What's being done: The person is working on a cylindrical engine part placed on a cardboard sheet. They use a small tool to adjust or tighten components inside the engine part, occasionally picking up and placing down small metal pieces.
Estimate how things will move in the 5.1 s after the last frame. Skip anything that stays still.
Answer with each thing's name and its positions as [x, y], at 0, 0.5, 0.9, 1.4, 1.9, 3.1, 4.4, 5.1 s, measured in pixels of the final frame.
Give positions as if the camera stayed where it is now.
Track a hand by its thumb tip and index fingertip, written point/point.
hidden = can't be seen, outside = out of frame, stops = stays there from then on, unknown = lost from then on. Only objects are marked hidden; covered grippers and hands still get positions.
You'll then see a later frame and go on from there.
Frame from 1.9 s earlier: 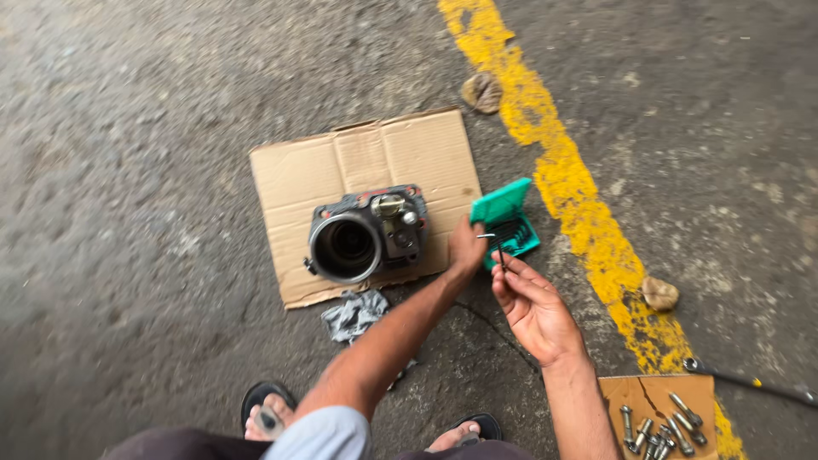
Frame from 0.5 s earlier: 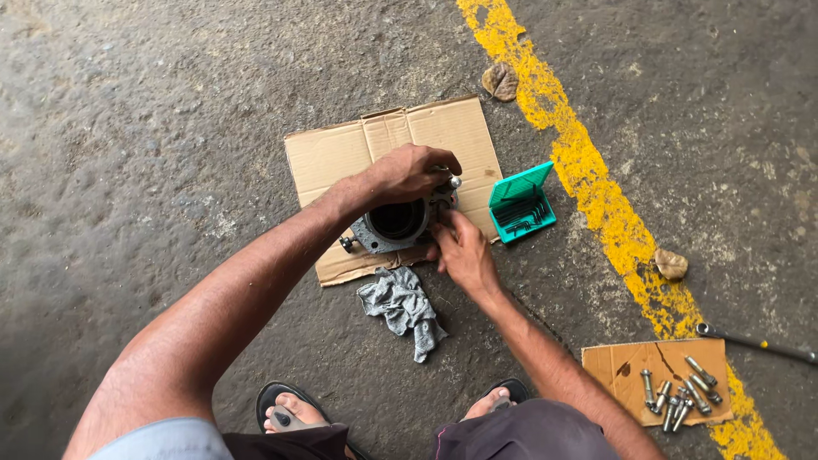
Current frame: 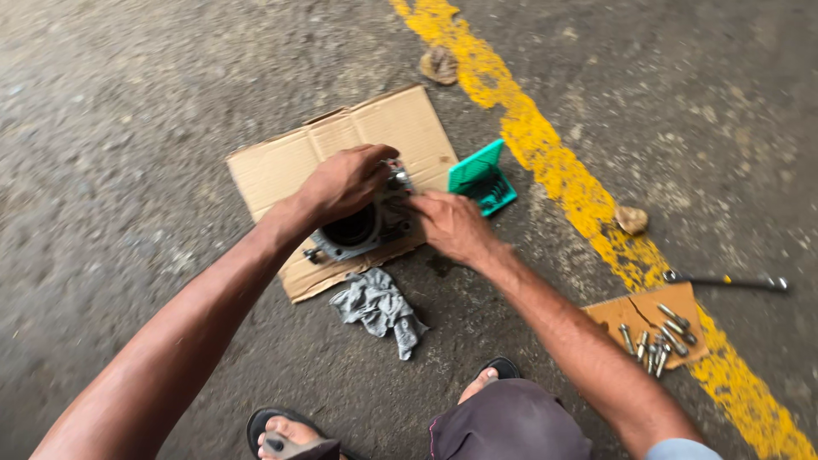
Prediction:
black L-shaped hex key: [401, 204] [475, 237] hidden hidden hidden hidden hidden hidden
black L-shaped hex key: hidden hidden hidden hidden [502, 196] [386, 191] [386, 195] [405, 195]
green plastic hex key case: [481, 181] [481, 181] [481, 181] [482, 186] [481, 199] [476, 186] stops
left hand: [387, 169]/[394, 154] [443, 201]/[462, 188] [447, 199]/[467, 189] [446, 205]/[467, 191] [444, 207]/[462, 193] [383, 165]/[379, 164] [383, 160]/[367, 164] [382, 199]/[370, 173]
right hand: [419, 213]/[411, 201] [479, 229]/[479, 236] [487, 210]/[488, 218] [492, 206]/[498, 194] [486, 220]/[496, 217] [397, 196]/[396, 196] [397, 217]/[405, 206] [408, 218]/[417, 180]

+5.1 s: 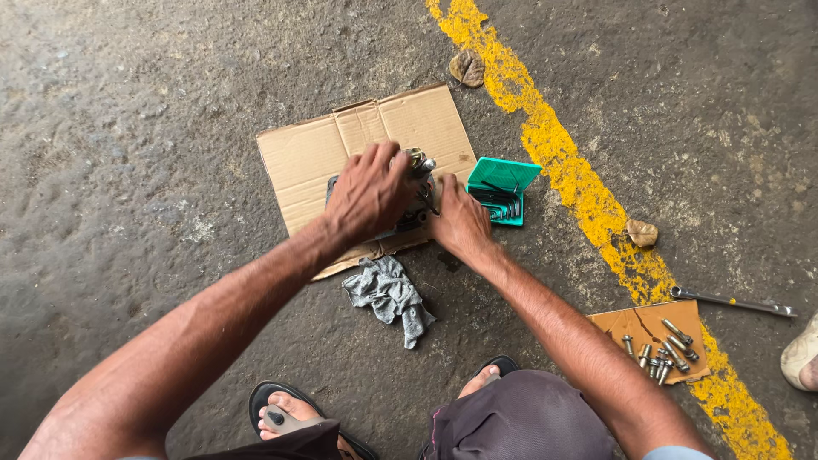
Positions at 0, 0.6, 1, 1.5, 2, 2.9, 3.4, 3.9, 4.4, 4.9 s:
black L-shaped hex key: [432, 189] hidden hidden hidden [433, 198] hidden hidden [419, 175] [423, 178] hidden
left hand: [415, 188]/[405, 161] [427, 223]/[423, 198] [428, 225]/[429, 196] [403, 236]/[402, 194] [382, 238]/[398, 221] [414, 186]/[416, 172] [437, 174]/[416, 171] [413, 166]/[415, 167] [415, 170]/[400, 170] [419, 180]/[416, 163]
right hand: [433, 212]/[446, 176] [434, 213]/[427, 159] [433, 212]/[422, 169] [415, 234]/[426, 153] [447, 202]/[413, 158] [454, 171]/[434, 165] [427, 186]/[433, 175] [421, 183]/[422, 174] stops

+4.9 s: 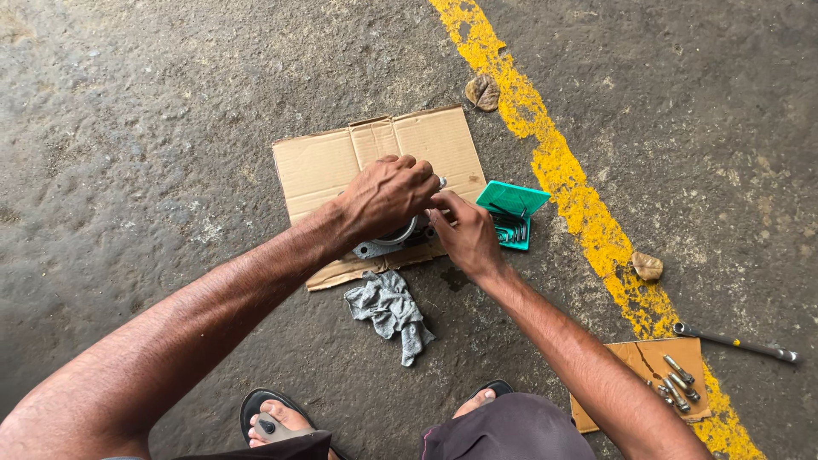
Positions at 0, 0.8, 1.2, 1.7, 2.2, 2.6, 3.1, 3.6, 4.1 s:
cylindrical metal engine part with flanged base: [390, 220] [390, 216] [387, 216] [389, 217] [386, 207] [375, 190] [371, 172] [363, 172] [363, 178]
left hand: [428, 204]/[426, 187] [441, 199]/[416, 204] [437, 184]/[419, 199] [430, 199]/[429, 186] [423, 196]/[424, 182] [399, 128]/[388, 124] [371, 91]/[366, 84] [388, 89]/[388, 88] [393, 110]/[391, 110]
right hand: [428, 211]/[433, 202] [434, 208]/[433, 199] [428, 201]/[432, 191] [441, 201]/[433, 184] [430, 240]/[436, 187] [412, 202]/[426, 169] [378, 70]/[375, 62] [385, 84]/[381, 82] [406, 102]/[398, 100]

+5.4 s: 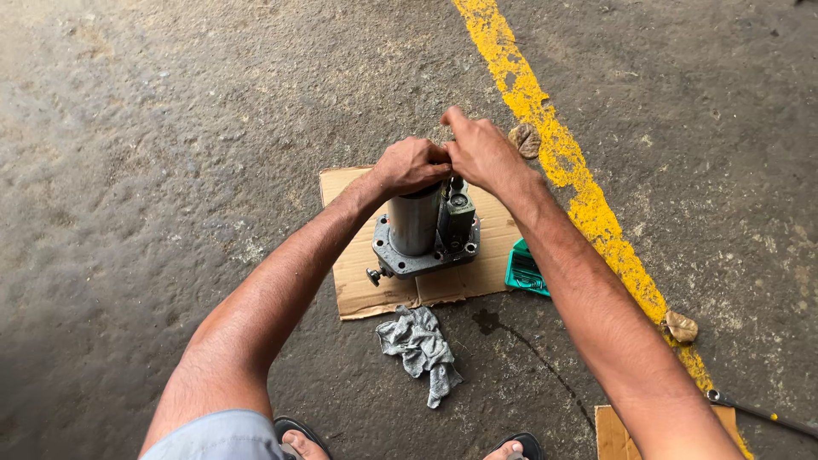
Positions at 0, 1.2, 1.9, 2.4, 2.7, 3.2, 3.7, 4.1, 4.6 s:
left hand: [456, 169]/[449, 166] [433, 163]/[440, 168] [433, 162]/[439, 167] [436, 162]/[440, 167] [420, 139]/[416, 142] [395, 147]/[404, 155] [394, 148]/[405, 153] [400, 144]/[405, 151] [404, 145]/[409, 152]
right hand: [446, 141]/[450, 123] [437, 167]/[432, 162] [432, 165]/[443, 162] [447, 167]/[430, 151] [454, 166]/[440, 148] [458, 152]/[450, 149] [462, 138]/[448, 148] [466, 144]/[446, 150] [457, 138]/[445, 151]

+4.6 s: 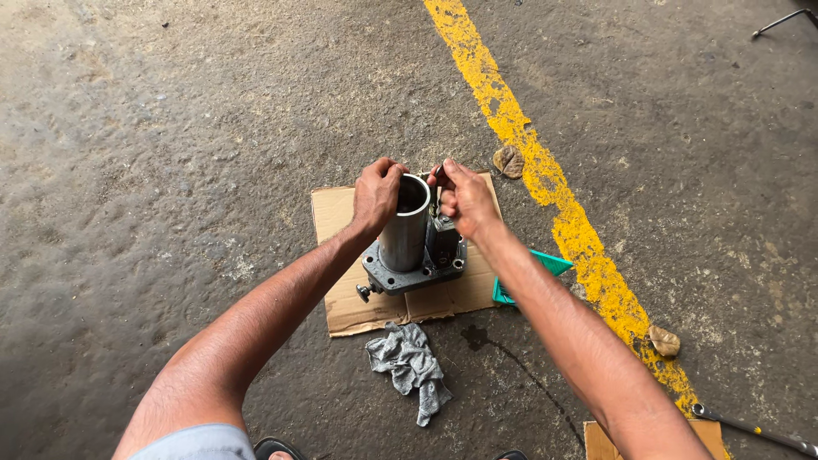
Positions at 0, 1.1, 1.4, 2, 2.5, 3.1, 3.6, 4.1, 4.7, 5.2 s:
black L-shaped hex key: [438, 169] [435, 171] [444, 169] [441, 163] [470, 139] [470, 208] [450, 197] [460, 199] [446, 197] [452, 190]
left hand: [398, 165]/[402, 172] [402, 149]/[402, 156] [419, 149]/[418, 155] [426, 164]/[428, 152] [430, 177]/[431, 158] [446, 187]/[448, 179] [443, 186]/[446, 185] [442, 186]/[444, 181] stops
right hand: [449, 159]/[437, 171] [442, 165]/[453, 168] [451, 166]/[463, 168] [447, 169]/[458, 165] [466, 148]/[461, 152] [461, 191]/[457, 201] [453, 190]/[449, 198] [456, 189]/[454, 202] [451, 188]/[445, 198] [455, 188]/[457, 194]

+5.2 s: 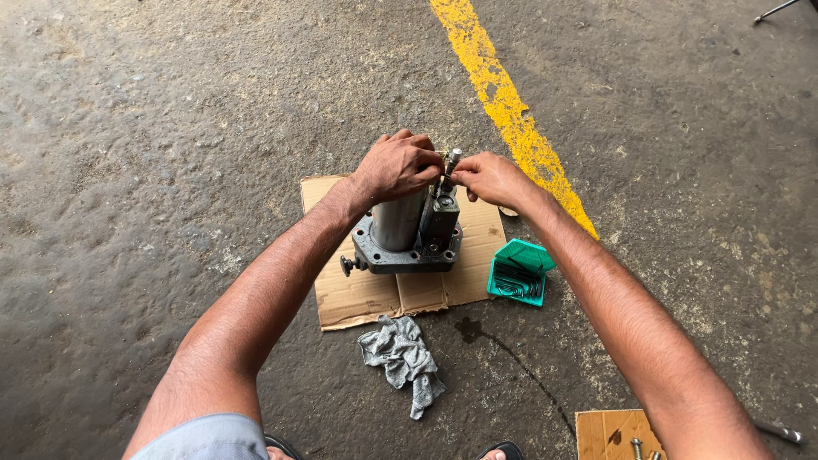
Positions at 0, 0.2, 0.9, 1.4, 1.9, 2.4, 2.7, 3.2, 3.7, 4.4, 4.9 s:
cylindrical metal engine part with flanged base: [406, 222] [405, 222] [407, 231] [410, 222] [410, 221] [410, 223] [411, 225] [421, 224] [424, 221] [415, 224] [413, 225]
black L-shaped hex key: [450, 179] [453, 181] [449, 174] [458, 168] [459, 160] [469, 163] [457, 168] [462, 185] stops
left hand: [437, 170]/[438, 167] [435, 173]/[438, 170] [422, 174]/[420, 169] [431, 159]/[424, 159] [433, 166]/[435, 160] [442, 166]/[443, 153] [435, 150]/[424, 152] [430, 156]/[424, 157] [444, 155]/[430, 156] [444, 163]/[429, 163] [451, 178]/[444, 172]
right hand: [453, 177]/[454, 183] [457, 186]/[455, 184] [468, 179]/[464, 174] [471, 175]/[468, 173] [469, 164]/[466, 163] [484, 166]/[471, 163] [471, 175]/[471, 171] [469, 192]/[473, 195] [469, 190]/[474, 194] [461, 196]/[464, 201] [462, 193]/[465, 199]

